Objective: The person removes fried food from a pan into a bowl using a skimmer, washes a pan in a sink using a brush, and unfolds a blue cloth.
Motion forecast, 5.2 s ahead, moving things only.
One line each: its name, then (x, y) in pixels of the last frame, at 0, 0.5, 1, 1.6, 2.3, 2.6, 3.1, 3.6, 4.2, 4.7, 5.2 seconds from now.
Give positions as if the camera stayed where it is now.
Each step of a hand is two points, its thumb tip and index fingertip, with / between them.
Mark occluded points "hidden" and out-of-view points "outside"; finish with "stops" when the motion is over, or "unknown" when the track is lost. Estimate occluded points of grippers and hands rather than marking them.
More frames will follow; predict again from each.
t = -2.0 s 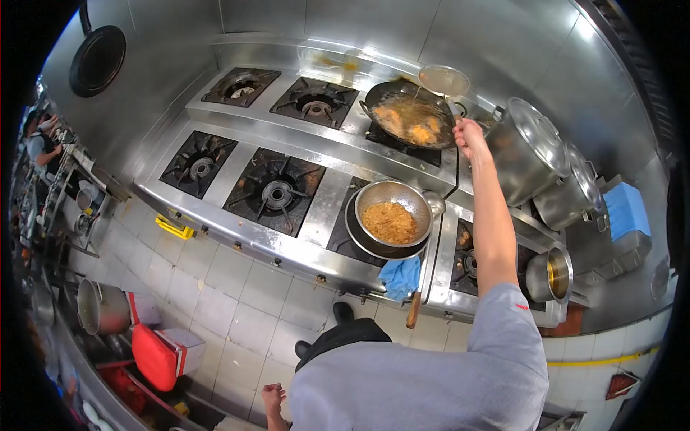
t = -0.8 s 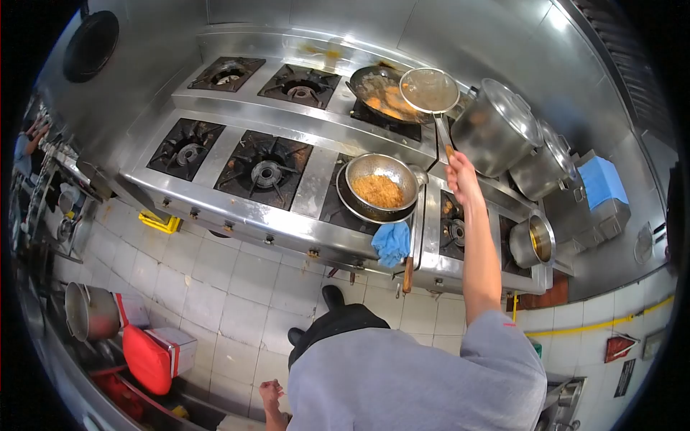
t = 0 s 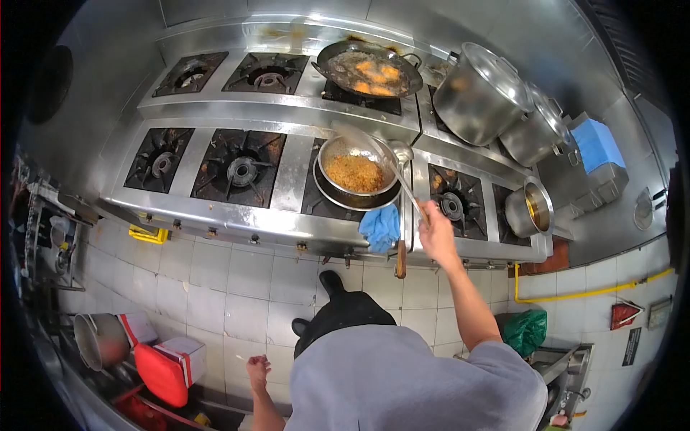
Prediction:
mesh skimmer with wooden handle: (364, 143) (418, 72) (401, 62) (407, 56) (377, 52) (372, 43) (387, 37) (399, 70) (372, 56) (375, 47) (407, 65)
batch of golden fried food pieces: (376, 78) (376, 78) (381, 72) (382, 68) (354, 61) (351, 61) (360, 67) (364, 68) (353, 69) (355, 74) (363, 76)
left hand: (263, 353)/(262, 355) (278, 363)/(277, 365) (284, 362)/(282, 364) (274, 355)/(273, 357) (283, 367)/(281, 368) (285, 366)/(283, 369) (281, 358)/(279, 360) (284, 359)/(283, 362) (290, 368)/(289, 370) (282, 361)/(281, 363) (283, 363)/(281, 365)
right hand: (425, 220)/(423, 202) (422, 106)/(423, 105) (416, 110)/(419, 106) (424, 102)/(426, 98) (381, 83)/(383, 79) (383, 84)/(386, 80) (410, 90)/(410, 83) (414, 100)/(413, 100) (381, 87)/(383, 84) (391, 84)/(392, 81) (426, 95)/(426, 98)

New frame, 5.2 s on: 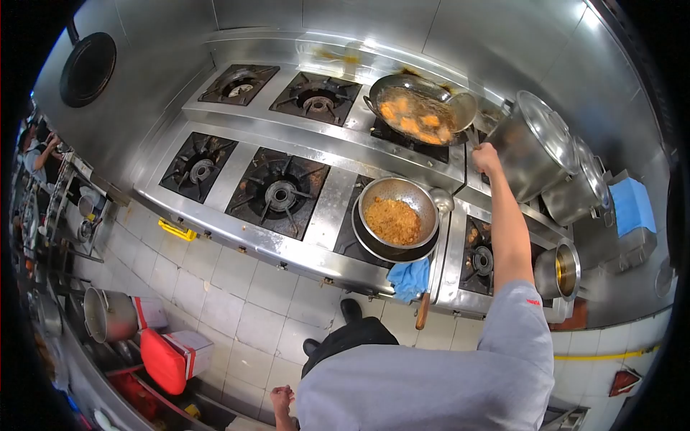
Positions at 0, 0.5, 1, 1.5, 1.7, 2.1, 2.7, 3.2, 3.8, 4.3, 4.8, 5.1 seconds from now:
mesh skimmer with wooden handle: (460, 113) (429, 103) (436, 85) (444, 93) (440, 94) (445, 97) (410, 183) (393, 229) (457, 131) (455, 112) (428, 93) (422, 90)
batch of golden fried food pieces: (415, 120) (410, 116) (424, 114) (428, 122) (430, 125) (422, 124) (422, 124) (422, 124) (422, 124) (428, 105) (410, 99) (409, 104)
left hand: (288, 384)/(285, 385) (291, 384)/(288, 386) (279, 379)/(285, 382) (284, 387)/(289, 389) (283, 386)/(283, 386) (280, 391)/(280, 390) (270, 402)/(268, 398) (259, 381)/(258, 378) (276, 399)/(276, 399) (270, 371)/(270, 369) (279, 363)/(280, 363) (280, 355)/(277, 352)
right hand: (476, 149)/(476, 151) (446, 136)/(448, 142) (449, 127)/(448, 131) (454, 136)/(452, 137) (454, 143)/(452, 139) (453, 146)/(451, 146) (438, 270)/(444, 255) (432, 304)/(428, 284) (477, 229)/(484, 214) (470, 149)/(469, 146) (453, 138)/(453, 134) (453, 137)/(454, 131)

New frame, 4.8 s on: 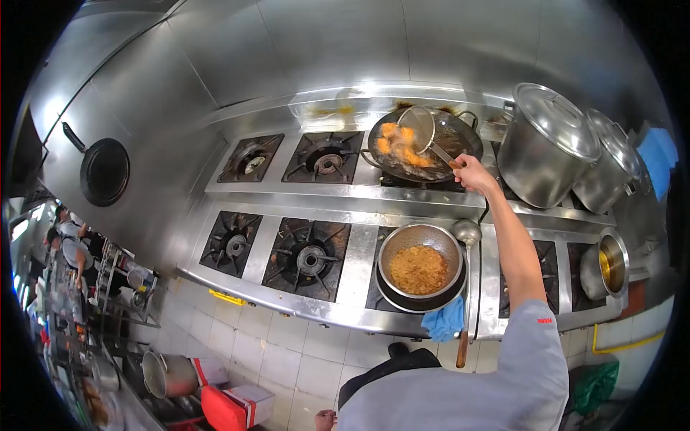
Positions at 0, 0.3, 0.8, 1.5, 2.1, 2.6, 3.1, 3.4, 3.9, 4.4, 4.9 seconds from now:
mesh skimmer with wooden handle: (417, 130) (409, 130) (470, 121) (414, 127) (417, 124) (447, 139) (408, 131) (411, 125) (420, 39) (420, 150) (413, 238)
batch of golden fried food pieces: (400, 144) (400, 150) (410, 161) (403, 160) (412, 166) (420, 154) (405, 156) (413, 159) stops
left hand: (330, 411)/(331, 410) (328, 403)/(326, 401) (319, 415)/(321, 415) (321, 422)/(323, 422) (325, 413)/(324, 410) (326, 420)/(325, 417) (328, 423)/(329, 422) (322, 420)/(321, 418) (322, 425)/(320, 423) (310, 427)/(310, 424) (303, 418)/(301, 415)
right hand: (456, 170)/(456, 165) (455, 170)/(455, 162) (495, 170)/(497, 160) (438, 170)/(437, 166) (459, 178)/(463, 166) (469, 174)/(471, 170) (432, 169)/(434, 162) (436, 168)/(439, 161) (461, 101)/(459, 100) (454, 207)/(453, 209) (456, 337)/(460, 320)

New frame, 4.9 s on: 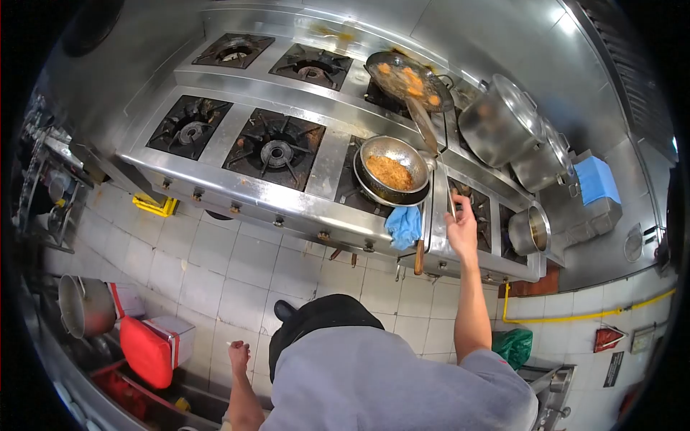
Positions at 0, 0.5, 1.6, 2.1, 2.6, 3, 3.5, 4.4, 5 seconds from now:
mesh skimmer with wooden handle: (424, 125) (407, 161) (391, 168) stops
left hand: (246, 343)/(242, 339) (294, 372)/(290, 374) (271, 424)/(270, 422) outside outside outside unknown
right hand: (448, 213)/(453, 198) (436, 234)/(434, 212) (441, 239)/(441, 238) (325, 388)/(324, 379) (332, 388)/(335, 375) (299, 389)/(299, 377) (326, 375)/(327, 367) (335, 385)/(332, 375) (357, 390)/(360, 381)

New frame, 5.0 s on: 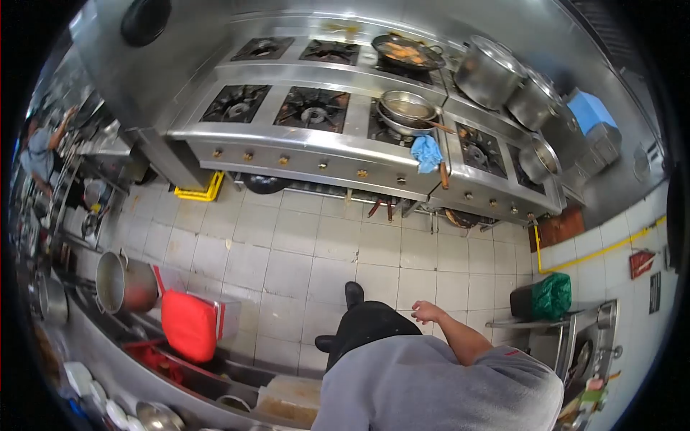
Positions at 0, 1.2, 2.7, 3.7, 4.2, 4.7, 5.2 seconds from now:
mesh skimmer with wooden handle: (410, 107) (435, 51) (405, 35) (402, 60) (404, 51) (408, 48) (415, 49)
perforated steel colander bowl: hidden (221, 280) (269, 149) (275, 152) (280, 152) (304, 112) (359, 49)
batch of golden fried food pieces: (405, 53) (405, 53) (393, 36) (395, 44) (396, 37) (400, 34) (407, 34)
left hand: (178, 419)/(180, 419) (226, 309)/(229, 309) (253, 171)/(252, 170) (263, 178)/(259, 174) (268, 177)/(265, 176) (287, 132)/(285, 130) (337, 60)/(336, 60)
right hand: (411, 313)/(412, 306) (462, 93)/(460, 89) (435, 59)/(435, 52) (431, 66)/(429, 66) (419, 61)/(418, 61) (431, 68)/(428, 66) (435, 69)/(434, 67)

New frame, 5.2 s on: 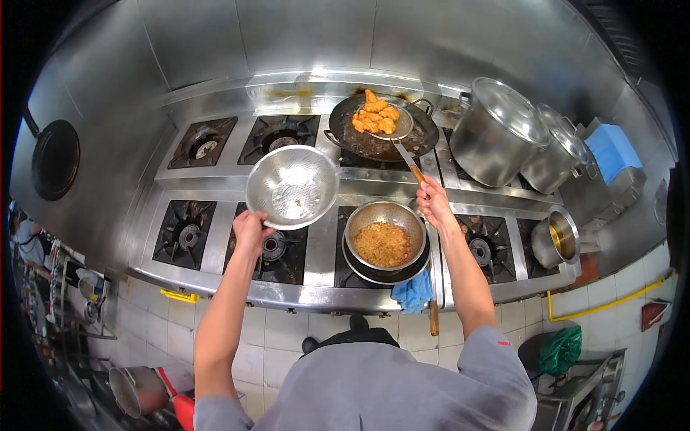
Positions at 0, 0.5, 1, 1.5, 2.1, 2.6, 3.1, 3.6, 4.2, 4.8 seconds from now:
mesh skimmer with wooden handle: (392, 124) (391, 133) (365, 160) (402, 173) (384, 258) (398, 225) (377, 257) (392, 231) (416, 130) (388, 121)
perforated steel colander bowl: (292, 186) (309, 171) (310, 174) (315, 220) (235, 377) outside hidden hidden hidden hidden
batch of golden fried food pieces: (375, 115) (371, 125) (327, 165) (318, 229) (241, 372) outside hidden hidden hidden hidden
left hand: (264, 210)/(264, 209) (282, 188)/(277, 183) (290, 183)/(288, 186) (284, 236)/(280, 243) (232, 408)/(232, 414) outside unknown
right hand: (423, 180)/(420, 174) (418, 183)/(417, 178) (415, 261)/(416, 246) (448, 303)/(449, 284) (438, 319)/(429, 301) (413, 291)/(424, 272) (386, 305)/(392, 294) (397, 293)/(400, 281) (433, 198)/(440, 188) (422, 155)/(422, 150)

